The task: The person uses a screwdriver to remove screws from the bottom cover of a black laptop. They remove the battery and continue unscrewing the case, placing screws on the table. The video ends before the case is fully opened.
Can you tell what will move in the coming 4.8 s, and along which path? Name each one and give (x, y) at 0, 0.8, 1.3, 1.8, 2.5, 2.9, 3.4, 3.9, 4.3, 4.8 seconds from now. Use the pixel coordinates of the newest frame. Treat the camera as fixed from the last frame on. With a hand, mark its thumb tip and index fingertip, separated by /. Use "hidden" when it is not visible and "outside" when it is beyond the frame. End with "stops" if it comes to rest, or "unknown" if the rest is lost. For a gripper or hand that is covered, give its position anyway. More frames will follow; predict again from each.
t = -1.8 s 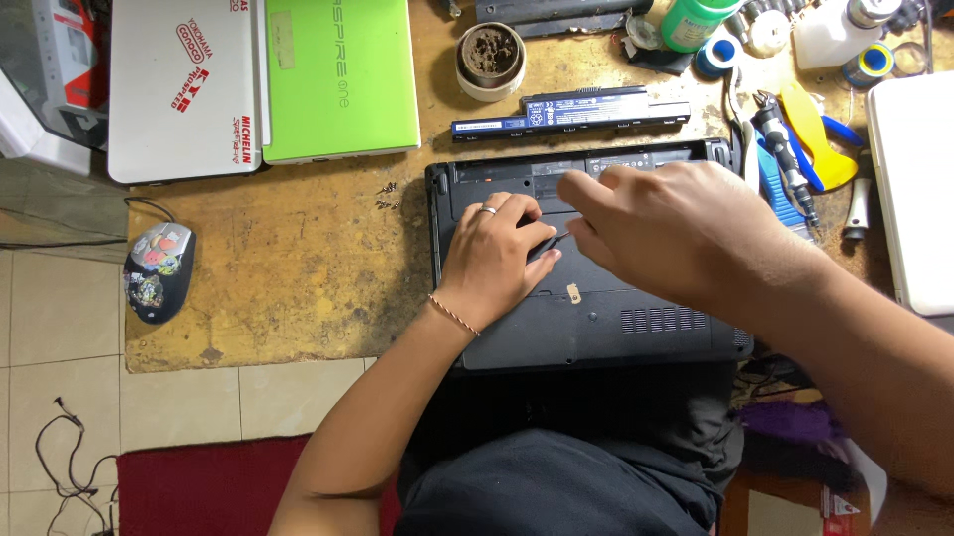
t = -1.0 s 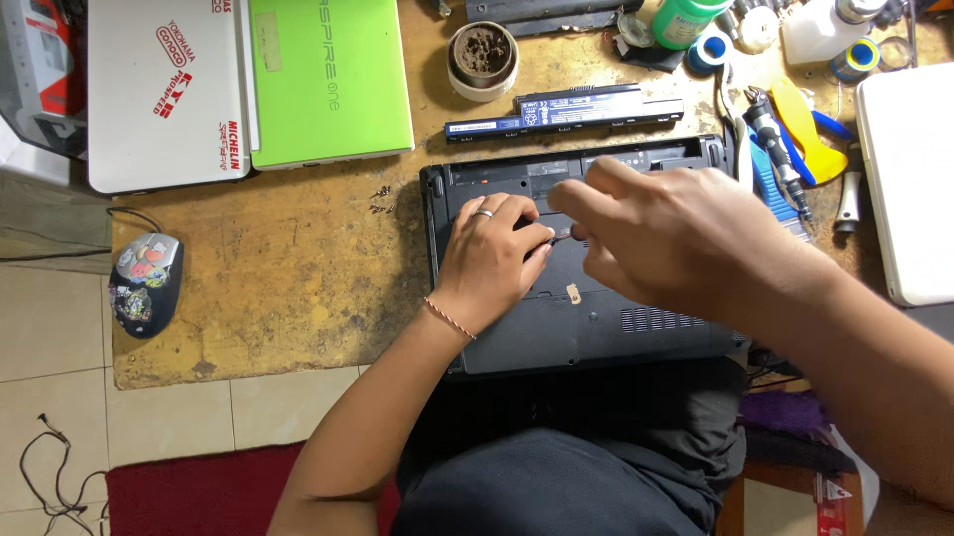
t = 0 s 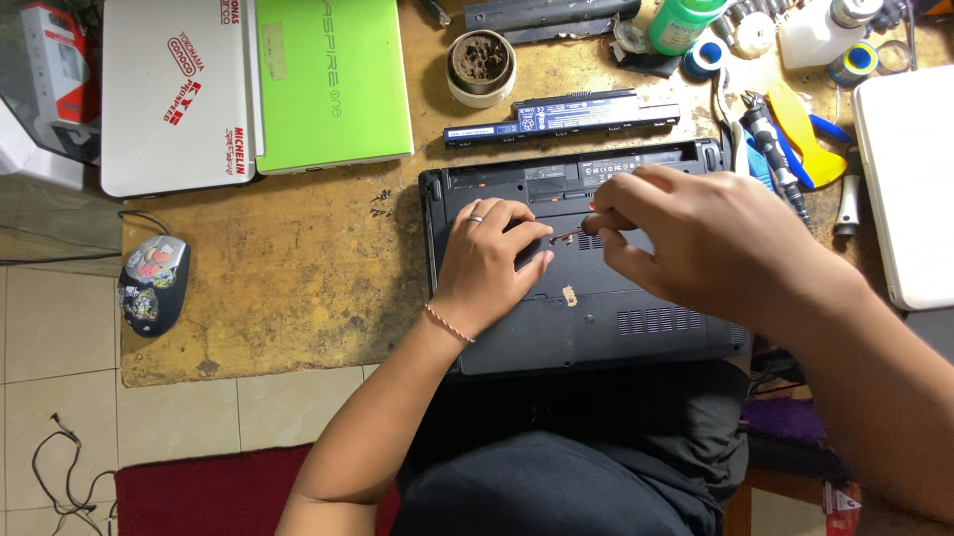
screwdriver with red and black handle: (596, 225) (581, 225) (522, 294) (486, 309) hidden hidden hidden hidden hidden hidden
left hand: (547, 253)/(546, 233) (378, 210)/(378, 209) (420, 298)/(421, 287) (456, 400)/(437, 311) (453, 384)/(432, 315) (450, 377)/(432, 318) (430, 355)/(430, 303) (455, 331)/(430, 310) (442, 337)/(433, 295) (438, 323)/(424, 322)
right hand: (605, 232)/(617, 214) (593, 231)/(607, 219) (529, 299)/(544, 286) (492, 313)/(503, 305) (449, 336)/(434, 328) (439, 330)/(448, 326) (450, 318)/(453, 329) (440, 320)/(421, 310) (425, 355)/(401, 327) (415, 346)/(431, 305)

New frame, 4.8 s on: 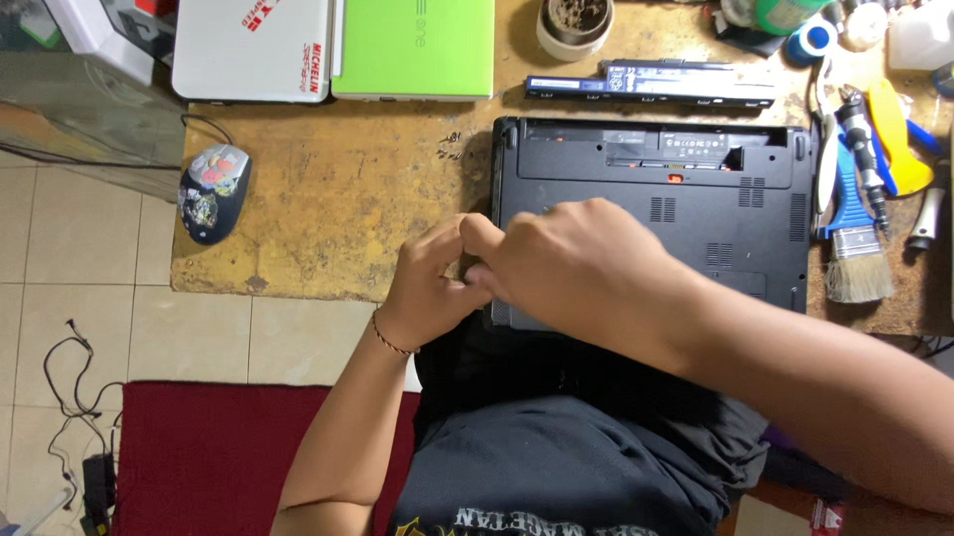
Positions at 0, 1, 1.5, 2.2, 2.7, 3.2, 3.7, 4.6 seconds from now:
screwdriver with red and black handle: hidden hidden hidden (520, 258) (553, 254) (554, 251) (553, 249) (518, 262)
left hand: (500, 265)/(487, 262) (482, 284)/(473, 255) (489, 292)/(489, 268) (493, 288)/(494, 267) (454, 221)/(446, 227) (448, 173)/(442, 184) (444, 169)/(441, 182) (491, 262)/(513, 256)
right hand: (478, 282)/(500, 244) (494, 267)/(503, 252) (509, 275)/(493, 248) (522, 254)/(542, 239) (554, 252)/(575, 233) (552, 248)/(573, 236) (555, 247)/(573, 235) (534, 276)/(539, 265)

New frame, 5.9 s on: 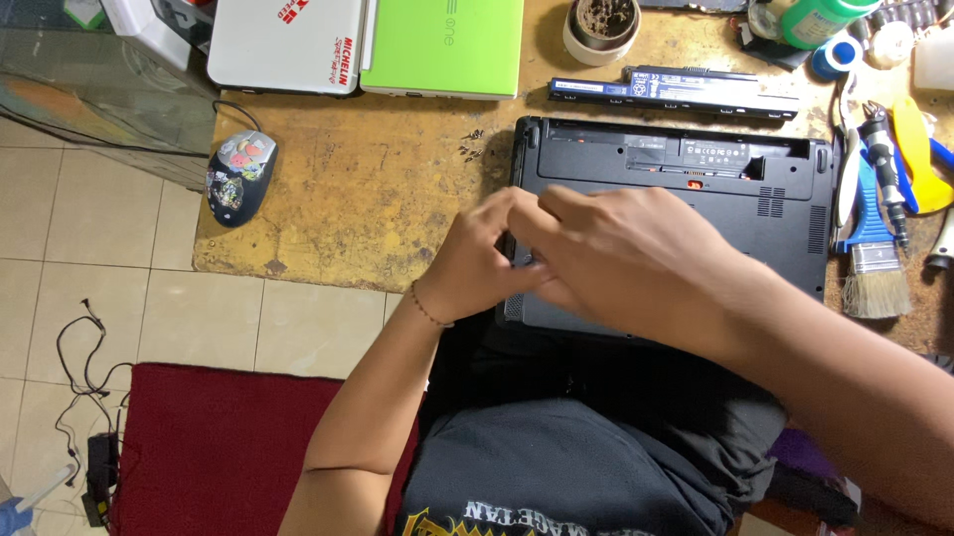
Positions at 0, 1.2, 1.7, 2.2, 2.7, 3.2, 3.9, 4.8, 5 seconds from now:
screwdriver with red and black handle: hidden (548, 251) (553, 252) (558, 256) (708, 254) (743, 271) (739, 276) (696, 276) (690, 271)
left hand: (563, 264)/(549, 216) (518, 267)/(524, 237) (521, 268)/(529, 258) (525, 268)/(526, 262) (525, 263)/(520, 260) (530, 262)/(525, 261) (538, 245)/(519, 245) (476, 142)/(471, 149) (475, 137)/(472, 145)
right hand: (533, 281)/(526, 215) (533, 255)/(549, 219) (540, 257)/(569, 228) (562, 259)/(567, 246) (718, 267)/(739, 240) (751, 283)/(770, 260) (751, 290)/(768, 263) (738, 296)/(703, 299) (700, 287)/(699, 264)

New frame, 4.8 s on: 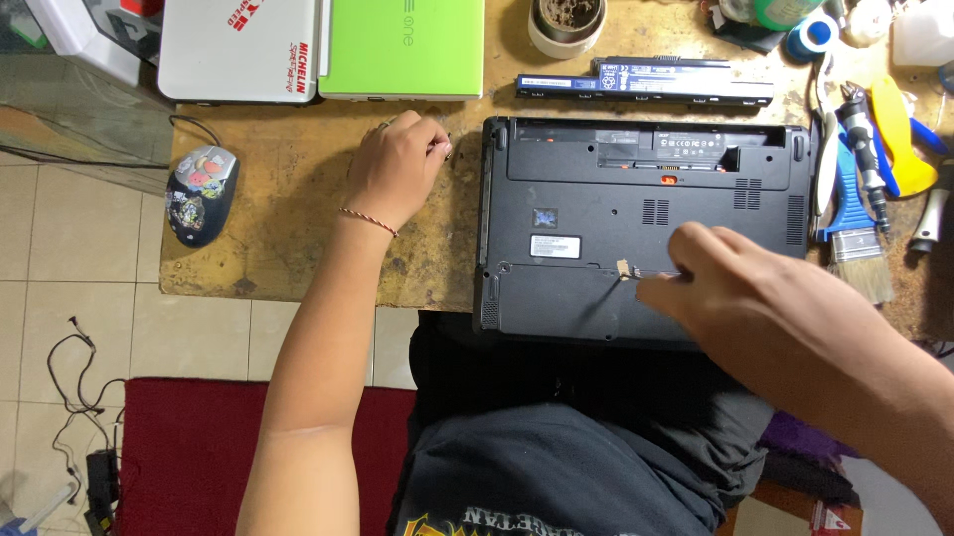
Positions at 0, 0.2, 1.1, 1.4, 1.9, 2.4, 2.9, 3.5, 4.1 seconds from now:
screwdriver with red and black handle: (666, 277) (658, 273) (658, 279) (665, 276) (661, 277) (669, 275) (683, 264) (693, 253) (714, 245)
black laptop: (642, 232) (642, 232) (642, 232) (642, 232) (642, 232) (642, 232) (642, 235) (660, 212) (662, 213)
left hand: (442, 145)/(438, 153) (440, 141)/(438, 149) (617, 302)/(621, 270) (618, 301)/(621, 268) (620, 294)/(623, 269) (625, 304)/(619, 270) (602, 358)/(624, 264) (641, 324)/(639, 243) (632, 266)/(635, 246)
right hand: (709, 296)/(674, 301) (669, 290)/(667, 266) (655, 285)/(648, 228) (675, 277)/(672, 225) (665, 279)/(689, 233) (671, 278)/(684, 244) (665, 268)/(687, 224) (696, 237)/(698, 214) (701, 260)/(725, 218)

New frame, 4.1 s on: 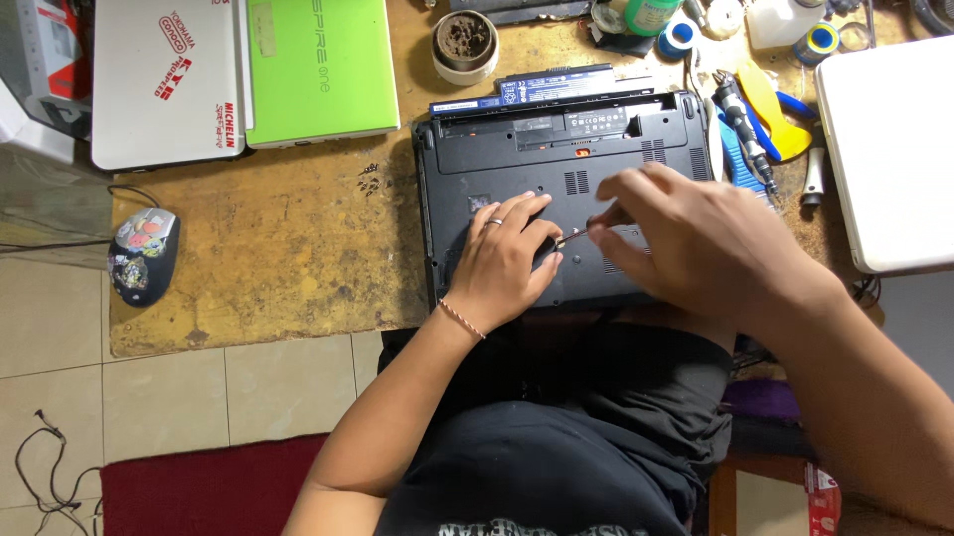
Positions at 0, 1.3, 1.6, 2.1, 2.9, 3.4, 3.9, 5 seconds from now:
screwdriver with red and black handle: (604, 222) (715, 229) (695, 230) (683, 228) (695, 217) (687, 219) (692, 218) (705, 212)
left hand: (556, 257)/(556, 239) (368, 199)/(375, 194) (372, 194)/(378, 187) (371, 199)/(371, 195) (530, 234)/(528, 216) (623, 248)/(621, 225) (628, 246)/(621, 231) (631, 242)/(634, 231)
right hand: (594, 237)/(610, 197) (728, 250)/(725, 233) (684, 229)/(745, 241) (683, 246)/(678, 188) (681, 222)/(703, 171) (681, 214)/(719, 197) (688, 211)/(707, 178) (693, 210)/(671, 165)

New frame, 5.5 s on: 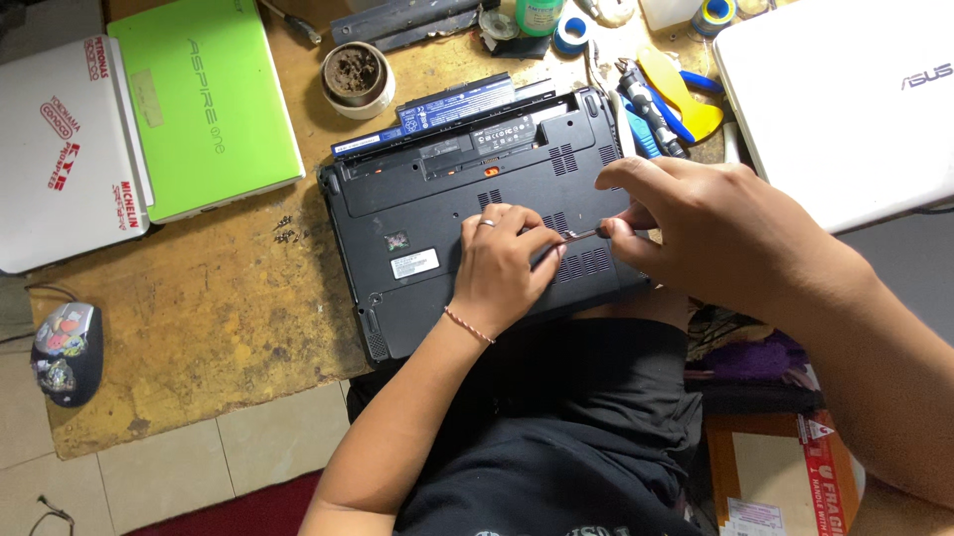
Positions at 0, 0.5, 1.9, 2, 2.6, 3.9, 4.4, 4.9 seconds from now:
screwdriver with red and black handle: (620, 226) (709, 200) (676, 211) (681, 207) (671, 200) (678, 209) (674, 207) (717, 188)
left hand: (561, 249)/(557, 245) (562, 245)/(546, 242) (295, 247)/(294, 243) (298, 244)/(294, 240) (549, 276)/(553, 234) (622, 281)/(623, 217) (622, 280)/(623, 218) (627, 263)/(622, 213)
right hand: (622, 229)/(610, 184) (717, 195)/(737, 185) (671, 217)/(658, 176) (672, 200)/(700, 160) (676, 198)/(682, 160) (678, 206)/(667, 167) (674, 217)/(661, 165) (710, 196)/(714, 153)

